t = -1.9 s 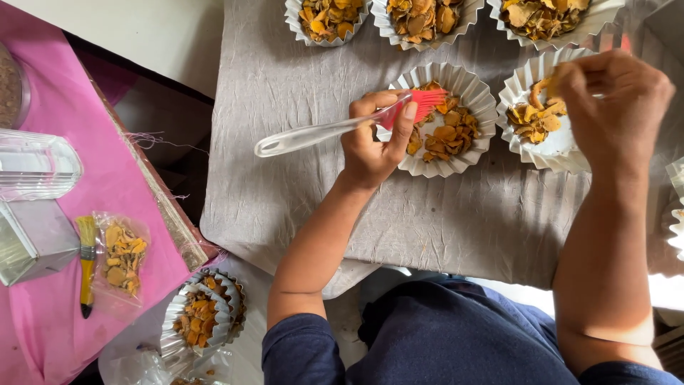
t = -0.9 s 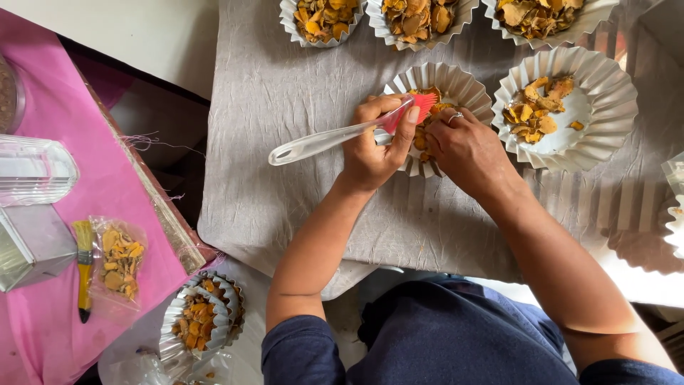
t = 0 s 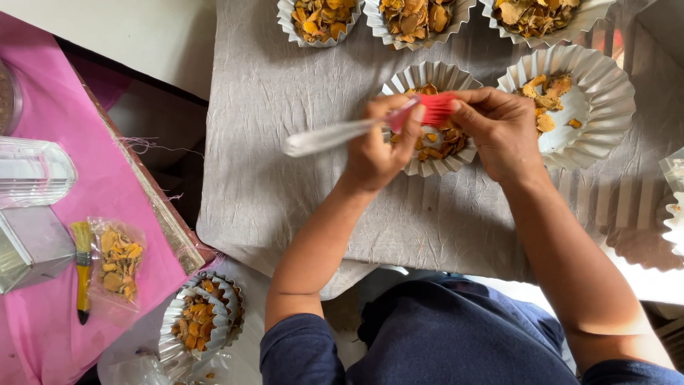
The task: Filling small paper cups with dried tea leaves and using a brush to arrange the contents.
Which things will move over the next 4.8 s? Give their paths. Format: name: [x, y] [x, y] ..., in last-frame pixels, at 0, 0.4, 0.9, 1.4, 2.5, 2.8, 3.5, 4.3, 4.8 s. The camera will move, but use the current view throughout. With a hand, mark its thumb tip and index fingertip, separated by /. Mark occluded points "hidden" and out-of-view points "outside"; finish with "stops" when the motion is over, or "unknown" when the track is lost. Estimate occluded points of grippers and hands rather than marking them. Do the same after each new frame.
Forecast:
red silicone brush with clear handle: [366, 126] [347, 127] [348, 124] [352, 123] [357, 120] [363, 133] [339, 120] [342, 122] [371, 135]
small dried yellow slice: hidden hidden hidden hidden hidden hidden hidden [436, 103] [451, 121]
left hand: [426, 116]/[414, 107] [404, 106]/[388, 94] [406, 105]/[389, 93] [411, 105]/[393, 96] [413, 108]/[396, 100] [425, 115]/[407, 106] [401, 105]/[382, 92] [409, 107]/[390, 97] [428, 122]/[413, 108]
right hand: [445, 103]/[448, 95] [560, 83]/[556, 79] [453, 127]/[457, 99] [440, 132]/[447, 130] [445, 96]/[448, 84] [463, 93]/[462, 82] [445, 121]/[451, 98] [442, 115]/[443, 104] [451, 116]/[446, 110]

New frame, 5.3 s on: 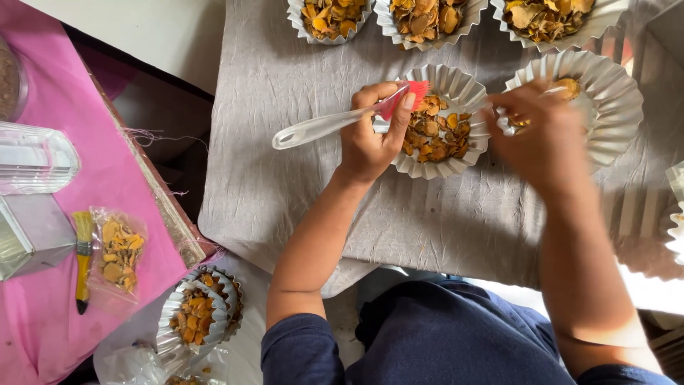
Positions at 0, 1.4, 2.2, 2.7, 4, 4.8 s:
red silicone brush with clear handle: [352, 115] [337, 107] [356, 114] [359, 125] [353, 121] [351, 115]
left hand: [410, 101]/[394, 87] [399, 98]/[385, 83] [413, 103]/[399, 94] [421, 113]/[405, 104] [411, 105]/[398, 88] [413, 99]/[395, 88]
right hand: [490, 112]/[490, 100] [546, 98]/[550, 88] [432, 131]/[437, 130] [457, 106]/[461, 100] [494, 108]/[497, 96] [430, 132]/[429, 120]

